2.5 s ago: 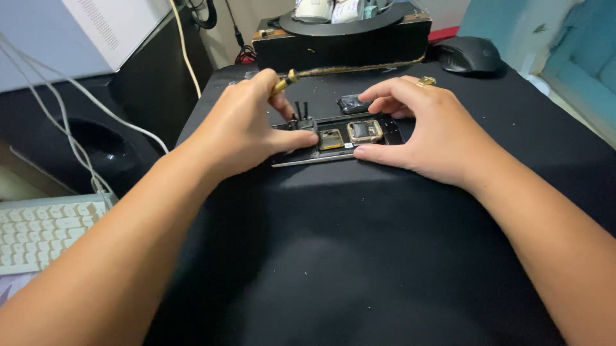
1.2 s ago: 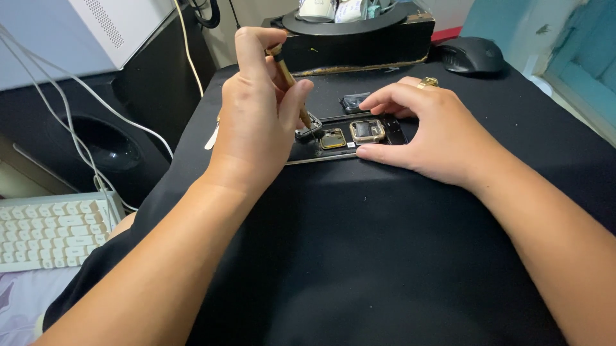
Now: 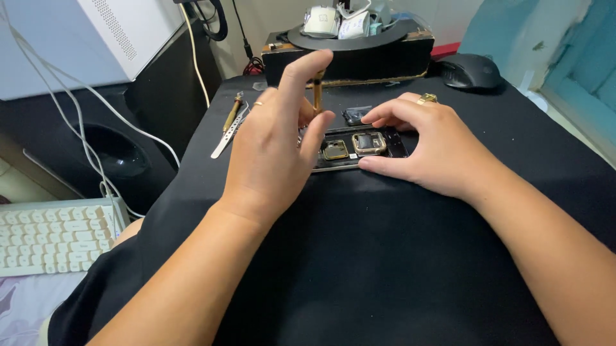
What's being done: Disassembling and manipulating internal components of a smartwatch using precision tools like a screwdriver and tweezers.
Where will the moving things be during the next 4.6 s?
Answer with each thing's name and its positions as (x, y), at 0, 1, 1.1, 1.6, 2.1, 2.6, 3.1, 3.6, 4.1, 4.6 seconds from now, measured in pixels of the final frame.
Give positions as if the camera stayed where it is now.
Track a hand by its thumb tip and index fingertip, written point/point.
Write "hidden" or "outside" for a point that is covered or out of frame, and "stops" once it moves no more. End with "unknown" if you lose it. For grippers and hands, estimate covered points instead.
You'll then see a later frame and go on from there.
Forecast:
gold precision screwdriver: (318, 104) (304, 101) (293, 97) (222, 83) (267, 82) (288, 57) (369, 103) (374, 106) (396, 103) (399, 103)
left hand: (325, 120)/(325, 60) (316, 122)/(294, 42) (306, 109)/(272, 33) (235, 92)/(224, 83) (275, 86)/(270, 79) (307, 63)/(286, 25) (380, 114)/(368, 47) (385, 119)/(373, 51) (387, 119)/(414, 45) (406, 118)/(419, 51)
right hand: (363, 166)/(362, 125) (362, 162)/(360, 126) (363, 160)/(361, 126) (365, 157)/(361, 125) (379, 140)/(365, 121) (402, 128)/(389, 109) (394, 135)/(390, 111) (393, 135)/(389, 111) (397, 133)/(393, 113) (398, 132)/(392, 116)

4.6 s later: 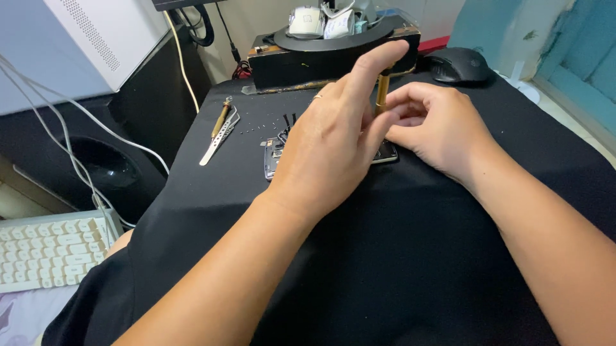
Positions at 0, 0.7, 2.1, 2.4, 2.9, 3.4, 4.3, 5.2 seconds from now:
gold precision screwdriver: (381, 102) (375, 109) (229, 64) (307, 59) (363, 103) (375, 100) (392, 101) (404, 105)
left hand: (390, 117)/(398, 49) (382, 133)/(388, 47) (245, 71)/(230, 61) (326, 79)/(304, 36) (371, 117)/(350, 37) (385, 113)/(370, 42) (388, 121)/(406, 37) (398, 122)/(428, 45)
right hand: (386, 130)/(380, 114) (383, 133)/(379, 110) (384, 133)/(377, 113) (382, 132)/(377, 113) (385, 131)/(376, 111) (393, 131)/(380, 109) (393, 130)/(396, 124) (397, 130)/(381, 120)

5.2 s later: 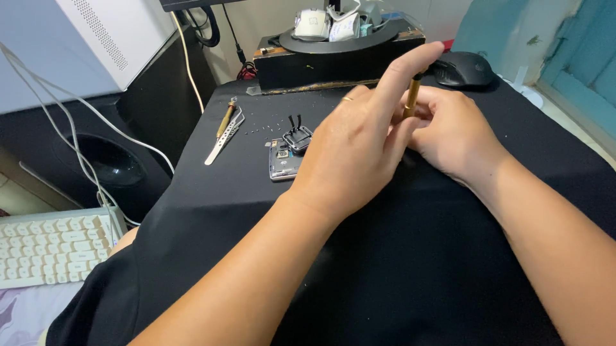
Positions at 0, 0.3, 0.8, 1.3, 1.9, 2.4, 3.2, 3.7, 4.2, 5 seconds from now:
gold precision screwdriver: (409, 109) (392, 100) (223, 84) (236, 85) (374, 87) (381, 92) (403, 92) (405, 92) (401, 93) (228, 94)
left hand: (403, 125)/(434, 49) (396, 118)/(398, 36) (239, 91)/(227, 81) (250, 87)/(240, 80) (380, 100)/(368, 35) (389, 103)/(380, 41) (390, 106)/(425, 39) (400, 104)/(424, 34) (402, 110)/(419, 35) (241, 101)/(229, 91)
right hand: (401, 132)/(385, 123) (402, 137)/(383, 117) (390, 134)/(381, 116) (389, 134)/(380, 116) (391, 134)/(385, 112) (398, 134)/(383, 115) (402, 132)/(406, 126) (402, 130)/(394, 123) (400, 132)/(389, 120) (396, 122)/(386, 114)

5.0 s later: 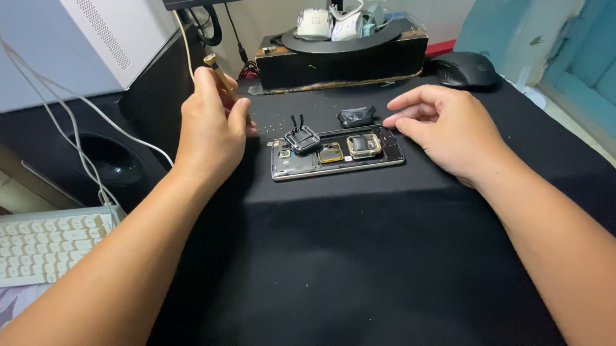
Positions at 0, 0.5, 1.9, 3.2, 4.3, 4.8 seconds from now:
gold precision screwdriver: (231, 92) (222, 65) (401, 81) (400, 83) (231, 74) (229, 90)
left hand: (244, 100)/(233, 90) (239, 69)/(226, 62) (394, 98)/(420, 32) (399, 98)/(417, 28) (246, 82)/(236, 67) (242, 95)/(232, 87)
right hand: (400, 121)/(389, 113) (406, 119)/(391, 110) (435, 127)/(391, 113) (439, 123)/(392, 113) (434, 125)/(393, 111) (433, 125)/(392, 111)

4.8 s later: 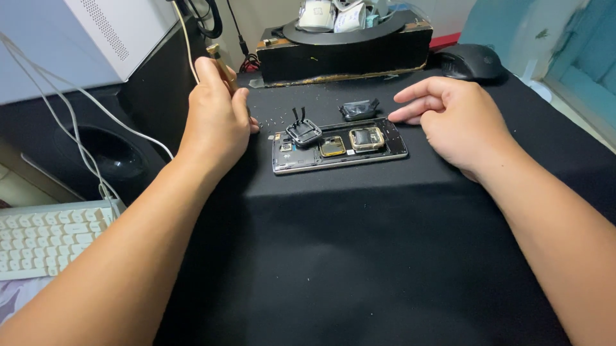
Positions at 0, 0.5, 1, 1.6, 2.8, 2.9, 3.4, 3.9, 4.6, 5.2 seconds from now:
gold precision screwdriver: (229, 83) (317, 36) (371, 70) (387, 70) (387, 71) (381, 61) (213, 75) (218, 75) (370, 70) (374, 70)
left hand: (242, 87)/(232, 80) (331, 52)/(302, 7) (377, 80)/(370, 25) (384, 78)/(397, 16) (386, 85)/(393, 14) (383, 79)/(385, 6) (226, 83)/(214, 75) (228, 79)/(217, 73) (372, 78)/(369, 21) (375, 77)/(372, 24)

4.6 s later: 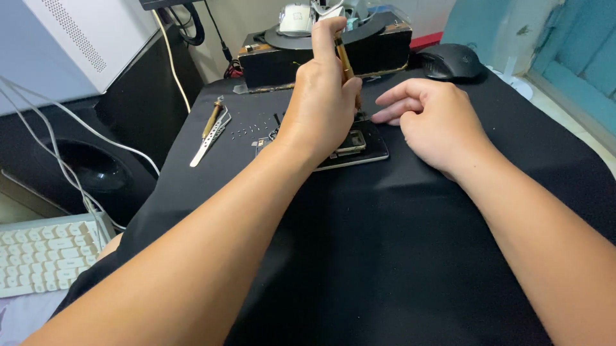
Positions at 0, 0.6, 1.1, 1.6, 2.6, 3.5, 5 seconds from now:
gold precision screwdriver: (348, 74) (352, 74) (356, 73) (376, 70) (370, 74) (237, 72) (194, 107)
left hand: (351, 81)/(344, 26) (353, 80)/(347, 28) (363, 81)/(356, 23) (368, 84)/(391, 19) (365, 93)/(380, 19) (251, 79)/(239, 66) (201, 104)/(195, 105)
right hand: (416, 116)/(375, 105) (419, 120)/(373, 106) (417, 123)/(373, 103) (415, 125)/(373, 108) (414, 122)/(373, 108) (410, 121)/(374, 108) (347, 158)/(338, 136)

